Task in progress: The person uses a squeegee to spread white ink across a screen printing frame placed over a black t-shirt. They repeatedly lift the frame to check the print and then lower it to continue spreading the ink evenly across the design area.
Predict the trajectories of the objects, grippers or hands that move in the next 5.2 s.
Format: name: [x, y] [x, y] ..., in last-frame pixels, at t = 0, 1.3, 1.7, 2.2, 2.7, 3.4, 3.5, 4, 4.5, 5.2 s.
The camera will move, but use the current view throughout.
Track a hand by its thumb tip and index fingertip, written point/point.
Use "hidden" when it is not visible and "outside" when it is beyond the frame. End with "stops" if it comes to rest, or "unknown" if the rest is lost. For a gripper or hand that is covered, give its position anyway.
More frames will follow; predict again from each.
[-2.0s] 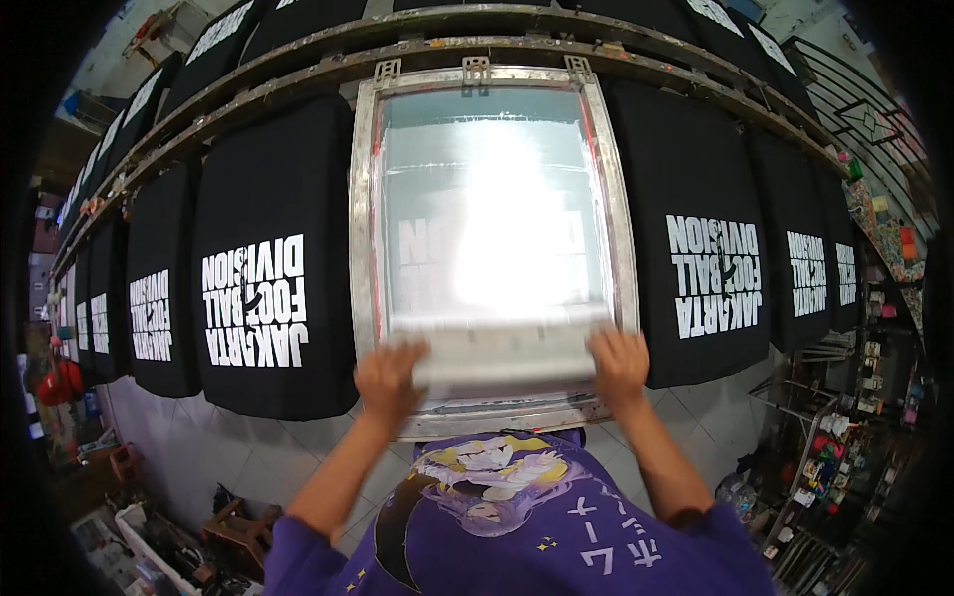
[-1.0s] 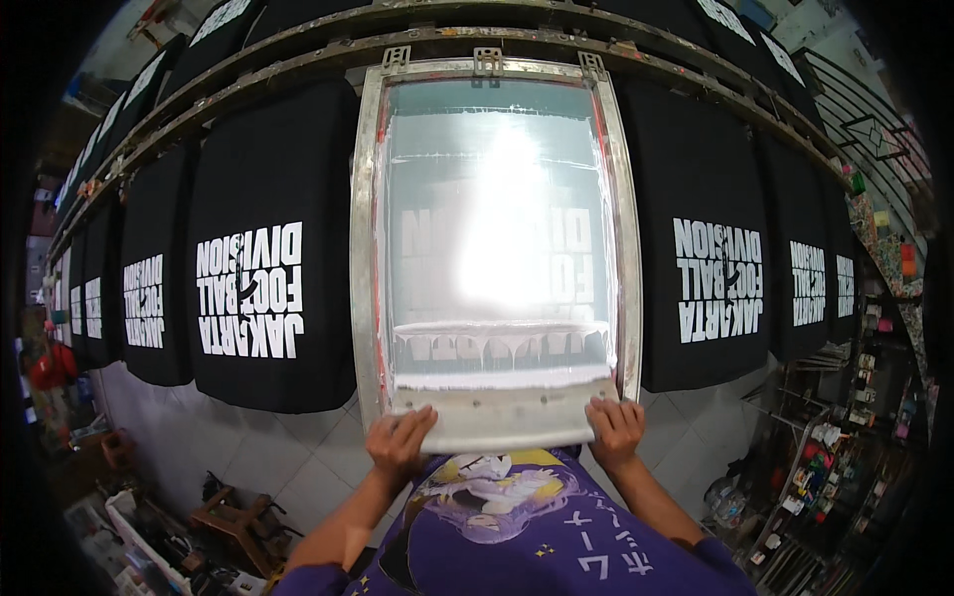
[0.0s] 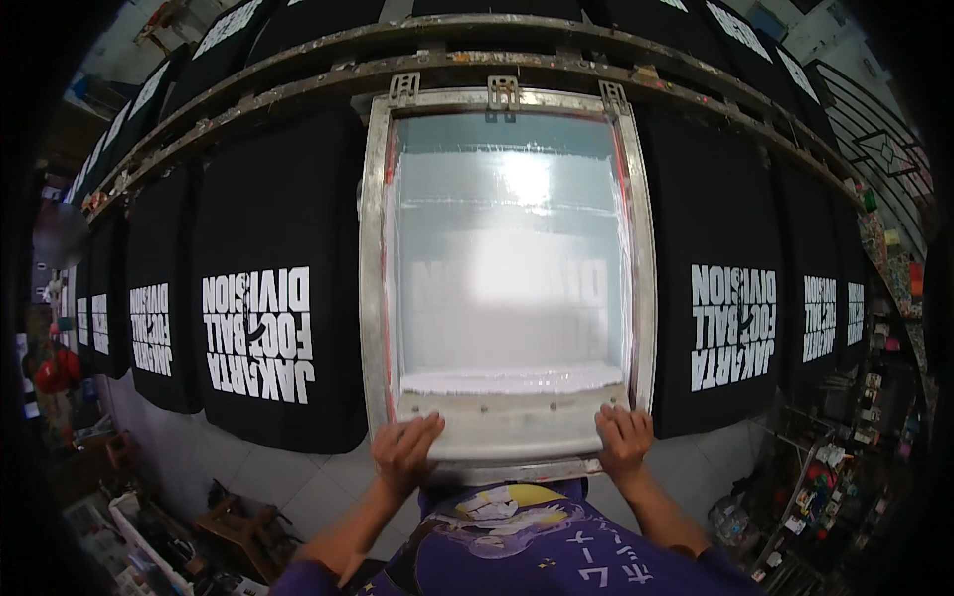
metal screen printing frame: [507, 271] [507, 271] [510, 275] [508, 263] [663, 312] [741, 345] [736, 329] [711, 277] [707, 269] [719, 276]
wide metal squeegee: [514, 423] [509, 463] [513, 450] [513, 441] [609, 491] [706, 483] [707, 471] [714, 426] [715, 416] [719, 416]
left hand: [436, 440]/[439, 421] [440, 477]/[426, 457] [371, 433]/[376, 433] [371, 388]/[369, 387] [532, 445]/[506, 424] [665, 438]/[640, 430] [655, 434]/[633, 428] [638, 395]/[622, 391] [632, 383]/[613, 378] [620, 414]/[616, 406]
right hand: [604, 419]/[603, 413] [597, 472]/[593, 449] [647, 409]/[650, 396] [667, 356]/[650, 356] [749, 445]/[729, 436] [796, 432]/[779, 449] [797, 415]/[780, 429] [795, 350]/[781, 360] [790, 344]/[778, 351] [771, 381]/[784, 362]

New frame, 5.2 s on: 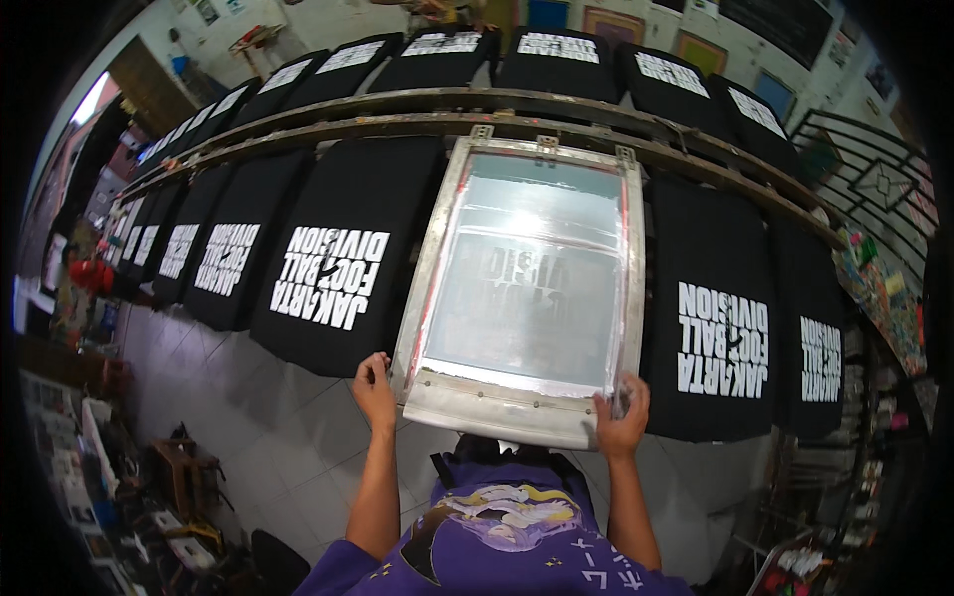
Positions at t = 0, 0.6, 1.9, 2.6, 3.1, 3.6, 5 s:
wide metal squeegee: [499, 411] [506, 403] [519, 372] [523, 369] [511, 425] [541, 252] [527, 322]
left hand: [378, 353]/[387, 355] [475, 407]/[460, 376] [437, 367]/[453, 348] [444, 361]/[459, 342] [438, 420]/[448, 402] [477, 252]/[478, 232] [458, 317]/[468, 302]
right hand: [596, 398]/[621, 379] [565, 421]/[563, 406] [603, 391]/[599, 382] [603, 382]/[600, 377] [593, 442]/[587, 435] [608, 272]/[613, 258] [603, 334]/[603, 327]

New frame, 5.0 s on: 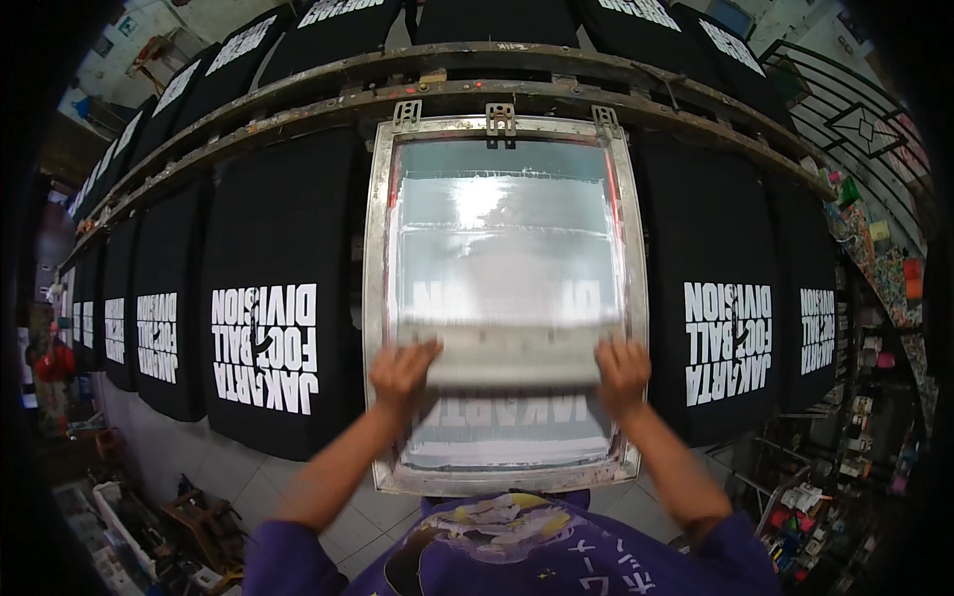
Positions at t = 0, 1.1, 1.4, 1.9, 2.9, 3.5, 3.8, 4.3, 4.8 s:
metal screen printing frame: [504, 291] [504, 291] [504, 291] [504, 291] [512, 292] [671, 333] [736, 356] [707, 316] [698, 290]
wide metal squeegee: [511, 359] [513, 391] [509, 214] [512, 468] [510, 458] [632, 493] [700, 493] [708, 461] [711, 433]
left hand: [426, 366]/[435, 348] [422, 402]/[439, 379] [427, 236]/[415, 206] [432, 484]/[443, 467] [365, 395]/[371, 397] [551, 446]/[533, 432] [653, 447]/[629, 441] [641, 434]/[620, 430] [636, 405]/[617, 402]
right hand: [603, 356]/[601, 348] [603, 387]/[600, 379] [595, 240]/[593, 206] [597, 480]/[589, 467] [659, 374]/[650, 371] [750, 442]/[731, 443] [790, 448]/[770, 455] [790, 393]/[772, 403] [786, 363]/[772, 370]

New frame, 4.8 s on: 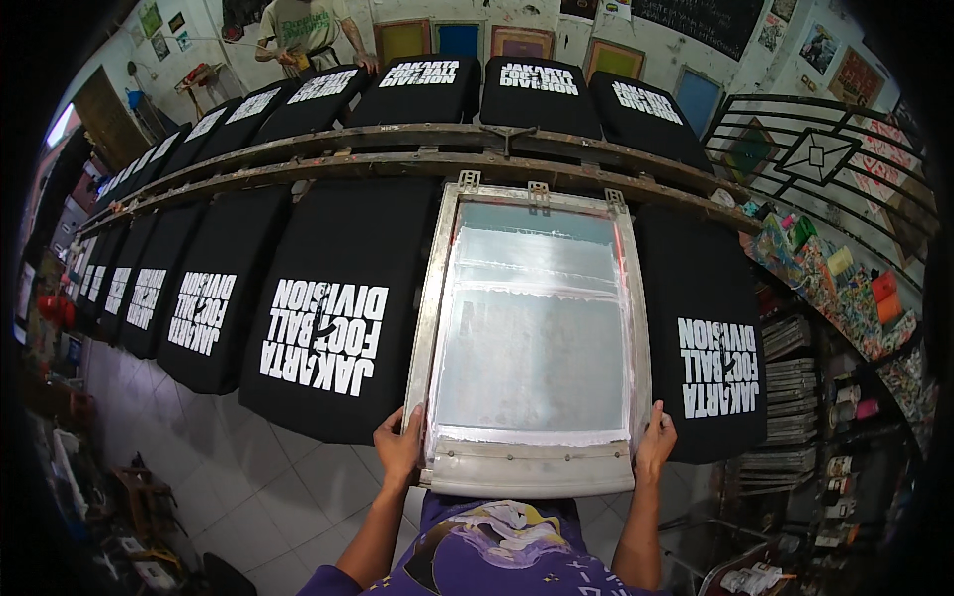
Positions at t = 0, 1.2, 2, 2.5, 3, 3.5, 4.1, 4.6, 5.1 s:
wide metal squeegee: [529, 468] [530, 459] [542, 432] [546, 431] [547, 440] [552, 441] [544, 270] [535, 462] [537, 419]
left hand: [418, 409]/[413, 408] [418, 421]/[403, 412] [489, 445]/[481, 418] [482, 439]/[484, 418] [478, 439]/[487, 427] [472, 449]/[485, 432] [490, 264]/[483, 253] [462, 464]/[474, 448] [467, 420]/[479, 408]
right hand: [658, 403]/[646, 415] [593, 481]/[601, 450] [609, 435]/[611, 418] [627, 428]/[621, 421] [633, 437]/[626, 427] [630, 447]/[625, 434] [615, 271]/[606, 265] [611, 469]/[606, 461] [614, 426]/[608, 417]

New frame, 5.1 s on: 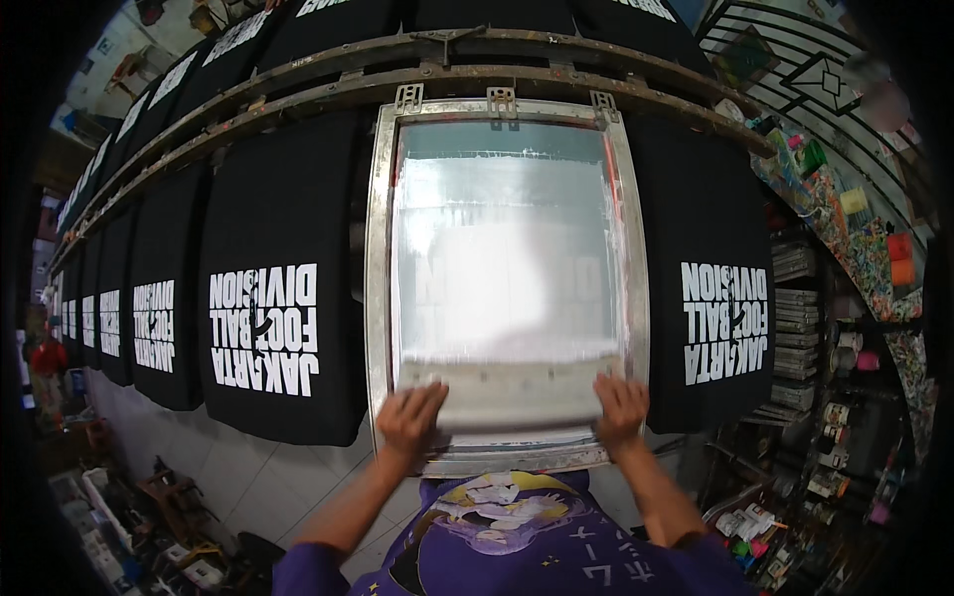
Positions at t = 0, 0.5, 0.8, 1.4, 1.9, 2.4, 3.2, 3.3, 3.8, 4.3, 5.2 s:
wide metal squeegee: [514, 393] [513, 207] [516, 403] [516, 439] [518, 228] [515, 452] [516, 433] [516, 460] [510, 206] [512, 446] [517, 448]
left hand: [433, 402]/[444, 389] [446, 212]/[432, 191] [424, 411]/[434, 395] [441, 454]/[446, 434] [437, 241]/[416, 211] [436, 453]/[434, 454] [425, 451]/[427, 427] [443, 480]/[445, 461] [439, 226]/[415, 196] [428, 465]/[441, 448] [355, 412]/[366, 416]
right hand: [606, 394]/[598, 383] [608, 210]/[599, 197] [609, 403]/[601, 391] [603, 435]/[599, 426] [612, 255]/[613, 218] [594, 448]/[590, 440] [611, 435]/[603, 420] [599, 464]/[596, 450] [596, 218]/[595, 185] [600, 452]/[586, 435] [665, 387]/[655, 388]

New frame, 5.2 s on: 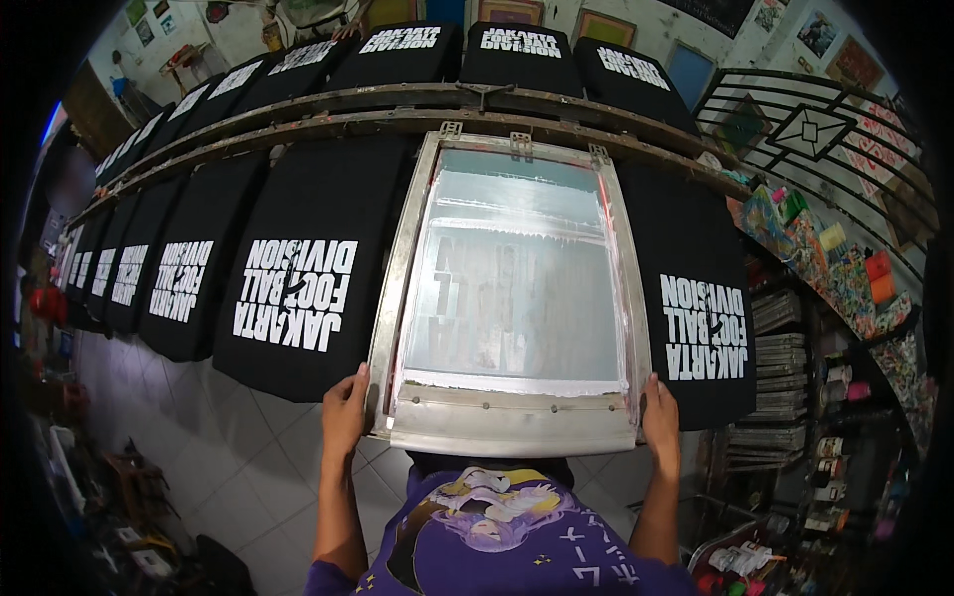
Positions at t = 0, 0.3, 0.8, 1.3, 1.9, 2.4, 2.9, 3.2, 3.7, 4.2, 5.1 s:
wide metal squeegee: [511, 422] [507, 418] [497, 417] [514, 389] [514, 291] [519, 294] [519, 215] [511, 361] [521, 331] [519, 216] [523, 241]
left hand: [367, 367]/[374, 381] [389, 367]/[383, 366] [395, 370]/[391, 356] [431, 398]/[441, 377] [440, 300]/[445, 277] [442, 294]/[441, 274] [466, 220]/[454, 198] [424, 371]/[434, 345] [434, 337]/[442, 312] [460, 217]/[444, 194] [452, 200]/[442, 212]
right hand: [648, 376]/[641, 387] [632, 365]/[632, 375] [568, 455]/[573, 422] [602, 396]/[599, 385] [598, 304]/[588, 294] [608, 301]/[597, 288] [598, 224]/[588, 217] [599, 364]/[590, 353] [615, 341]/[603, 324] [595, 239]/[598, 214] [609, 223]/[602, 237]

